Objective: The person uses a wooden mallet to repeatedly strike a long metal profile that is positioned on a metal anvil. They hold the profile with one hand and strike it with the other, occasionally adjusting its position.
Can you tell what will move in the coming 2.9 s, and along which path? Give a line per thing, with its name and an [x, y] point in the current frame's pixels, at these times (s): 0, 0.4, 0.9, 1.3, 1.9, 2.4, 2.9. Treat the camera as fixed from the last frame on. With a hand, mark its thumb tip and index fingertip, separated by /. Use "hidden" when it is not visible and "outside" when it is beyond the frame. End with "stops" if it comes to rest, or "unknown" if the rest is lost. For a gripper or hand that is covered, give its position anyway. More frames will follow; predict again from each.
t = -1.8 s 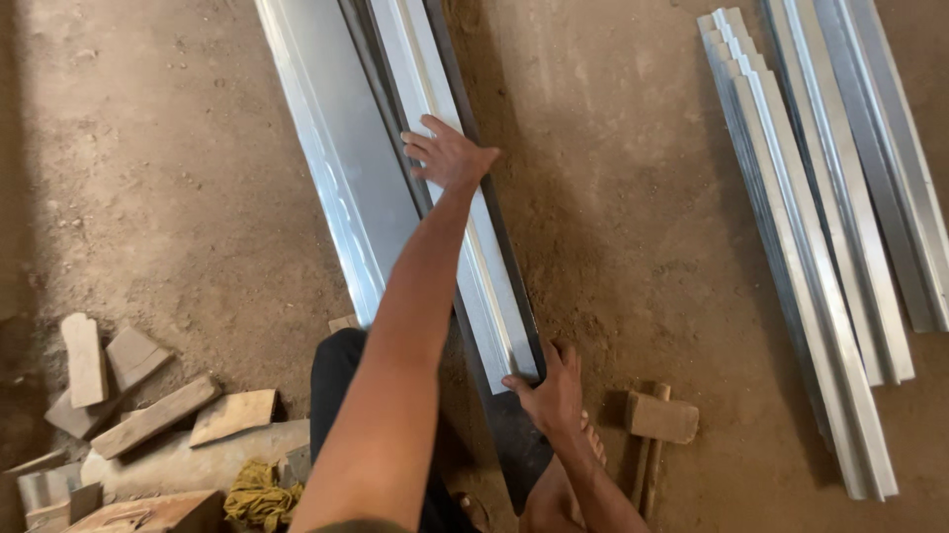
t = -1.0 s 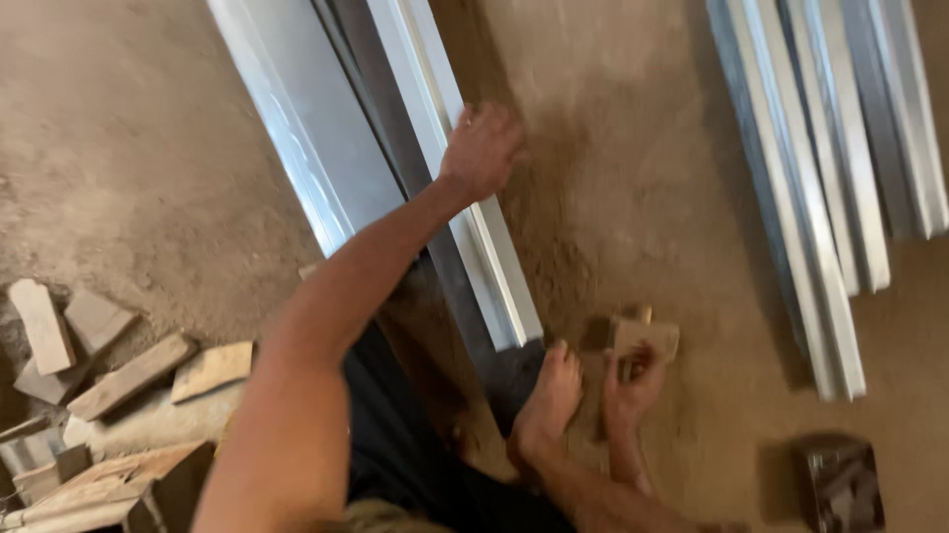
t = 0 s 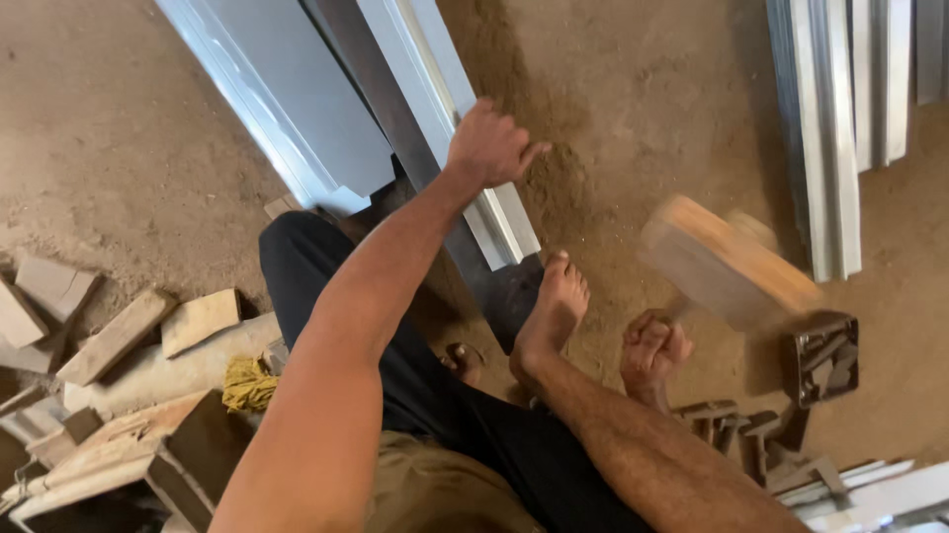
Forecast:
wooden mallet: [719, 275] [671, 260] [629, 210] outside outside outside outside
long ribbed silver metal profile: [437, 92] [439, 72] outside outside outside outside outside
left hand: [546, 147]/[497, 163] [546, 146]/[503, 159] [505, 42]/[478, 19] outside outside outside outside
right hand: [571, 294]/[579, 307] [640, 311]/[638, 322] [627, 262]/[616, 274] outside outside outside outside

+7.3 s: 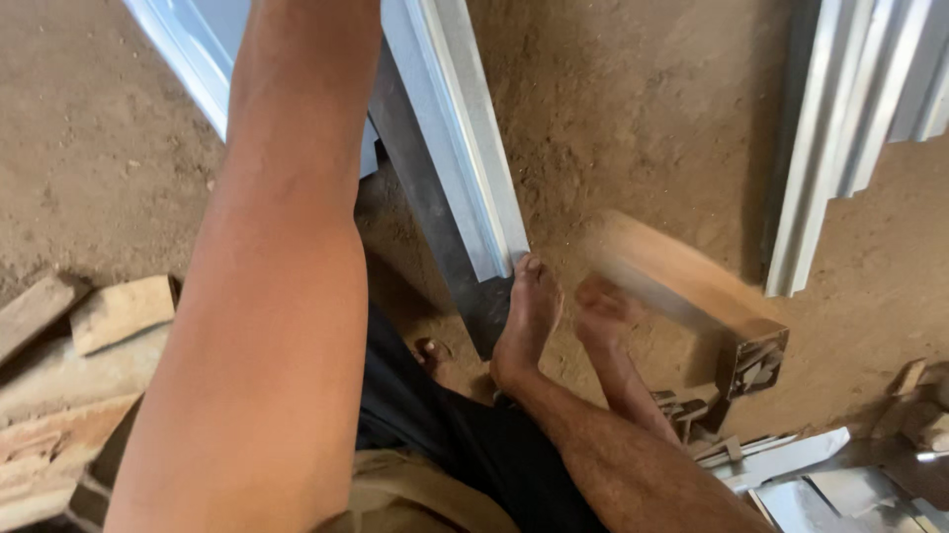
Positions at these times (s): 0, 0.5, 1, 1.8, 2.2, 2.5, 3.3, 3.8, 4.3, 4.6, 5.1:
wooden mallet: [682, 281] [789, 251] [631, 248] [631, 252] [631, 252] [631, 252] [631, 252] [626, 258] [643, 239] [625, 237] [623, 237]
long ribbed silver metal profile: hidden hidden [432, 71] outside outside outside outside outside [407, 23] [414, 18] [419, 9]
right hand: [535, 260]/[514, 279] [540, 270]/[541, 270] [600, 295]/[604, 302] [461, 91]/outside [454, 182]/[495, 105] [449, 171]/[495, 110] [463, 207]/[497, 170] [535, 248]/[542, 243] [582, 290]/[572, 290] [582, 281]/[579, 283] [603, 288]/[591, 310]

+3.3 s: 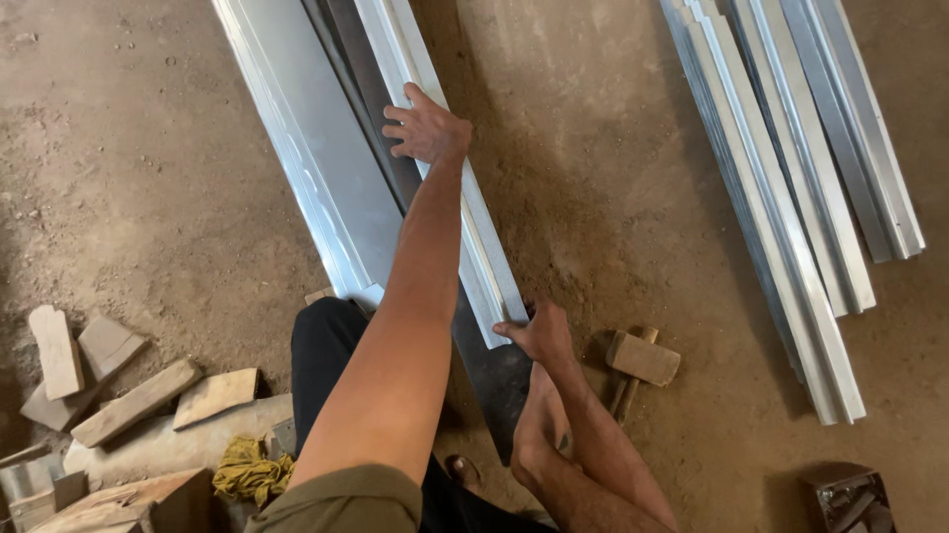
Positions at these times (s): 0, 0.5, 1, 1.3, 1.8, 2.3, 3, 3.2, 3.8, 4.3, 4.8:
wooden mallet: [639, 367] [639, 368] [654, 352] [640, 354] [654, 372] [650, 353] outside outside outside outside [507, 59]
long ribbed silver metal profile: [440, 148] [449, 188] [453, 204] [458, 201] [462, 197] [445, 163] [430, 121] [434, 117] [430, 107] [427, 97] [424, 88]
left hand: [457, 129]/[403, 87] [528, 237]/[497, 233] [538, 254]/[495, 267] [540, 253]/[502, 262] [540, 258]/[506, 269] [535, 220]/[509, 213] outside/[332, 58] [355, 3]/[336, 65] [354, 9]/[344, 69] [354, 4]/[344, 65] [351, 5]/[341, 61]
right hand: [493, 329]/[522, 303] [552, 356]/[560, 354] [599, 395]/[594, 401] [601, 390]/[600, 395] [638, 418]/[633, 447] [639, 402]/[637, 424] [496, 23]/[487, 52] outside outside [506, 24]/[501, 51] [516, 84]/[518, 112]

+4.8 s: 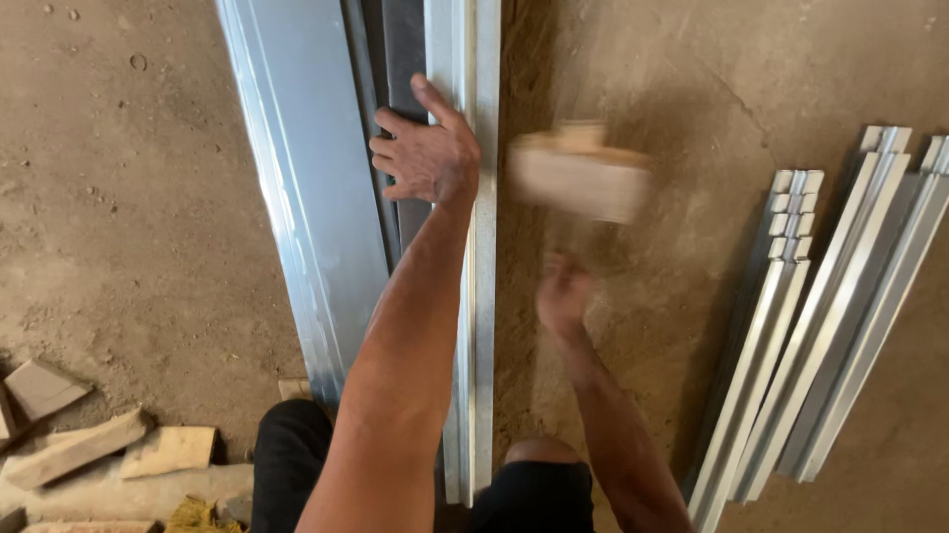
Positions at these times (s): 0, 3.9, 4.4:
wooden mallet: [578, 184] [569, 503] [569, 503]
long ribbed silver metal profile: [474, 207] [470, 350] [522, 288]
left hand: [420, 83]/[383, 117] [437, 274]/[384, 239] [457, 284]/[393, 251]
right hand: [575, 256]/[563, 271] [529, 466]/[547, 450] [532, 392]/[554, 372]

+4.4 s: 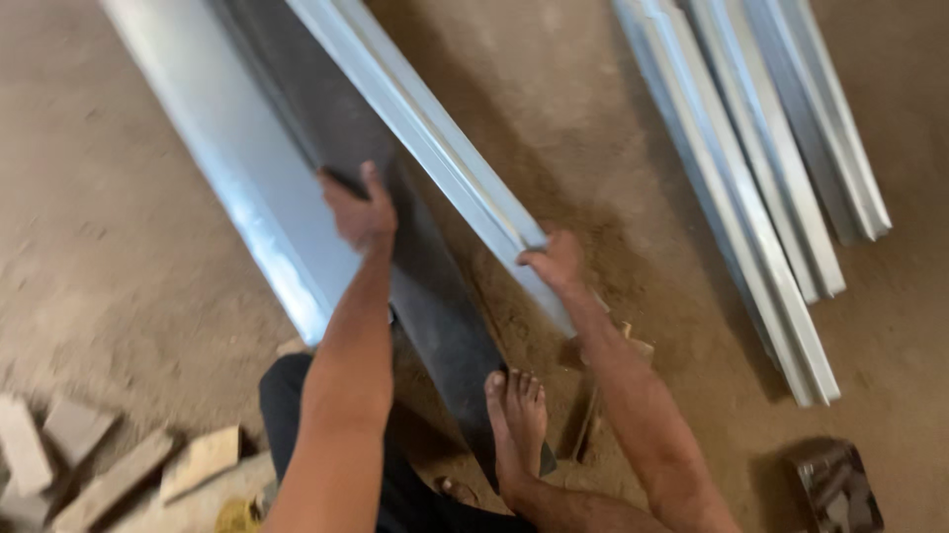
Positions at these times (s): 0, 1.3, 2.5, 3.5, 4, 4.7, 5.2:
wooden mallet: [623, 363] [623, 363] [623, 363] [623, 363] [623, 363] [615, 366] [602, 396]
long ribbed silver metal profile: [423, 133] [713, 213] [766, 226] stops
long ribbed silver metal profile: [768, 133] [768, 133] [725, 145] [367, 132] [387, 167] [407, 210] [418, 230]
left hand: [366, 155]/[308, 159] [367, 170]/[303, 176] [557, 143]/[529, 114] [388, 123]/[289, 99] [398, 119]/[321, 82] [496, 258]/[471, 247] [515, 281]/[471, 300]
right hand: [519, 267]/[535, 245] [782, 349]/[822, 325] [739, 349]/[727, 342] [466, 334]/[484, 284] [491, 299]/[496, 291] [583, 387]/[607, 380] [616, 451]/[624, 457]

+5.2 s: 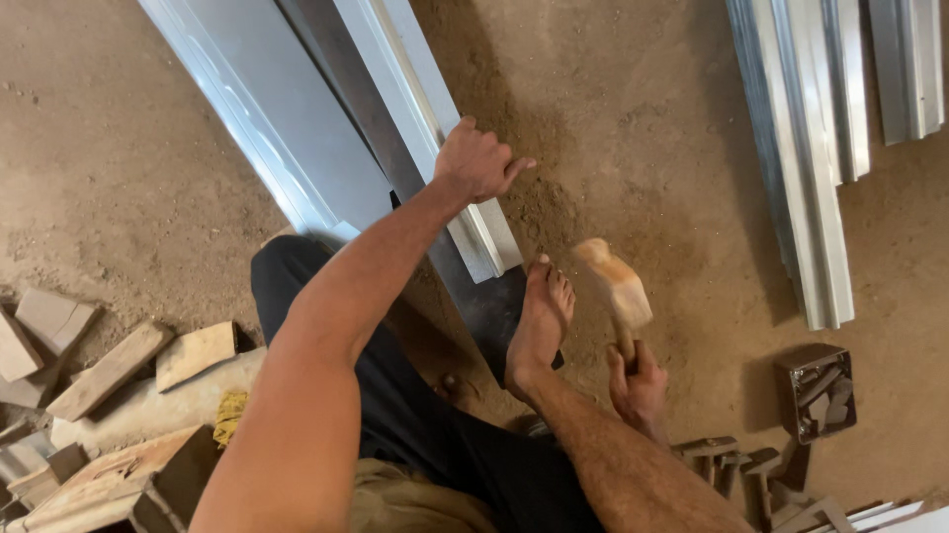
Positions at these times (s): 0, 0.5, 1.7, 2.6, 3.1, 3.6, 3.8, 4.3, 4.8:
wooden mallet: [614, 293] [621, 261] [657, 260] outside outside outside outside outside outside
long ribbed silver metal profile: [420, 96] [423, 104] [423, 92] [397, 17] outside outside outside outside outside
left hand: [530, 165]/[479, 187] [519, 167]/[479, 185] [510, 163]/[488, 184] outside outside outside outside outside outside
right hand: [622, 347]/[628, 353] [573, 307]/[574, 317] [626, 314]/[616, 318] outside outside outside outside outside outside

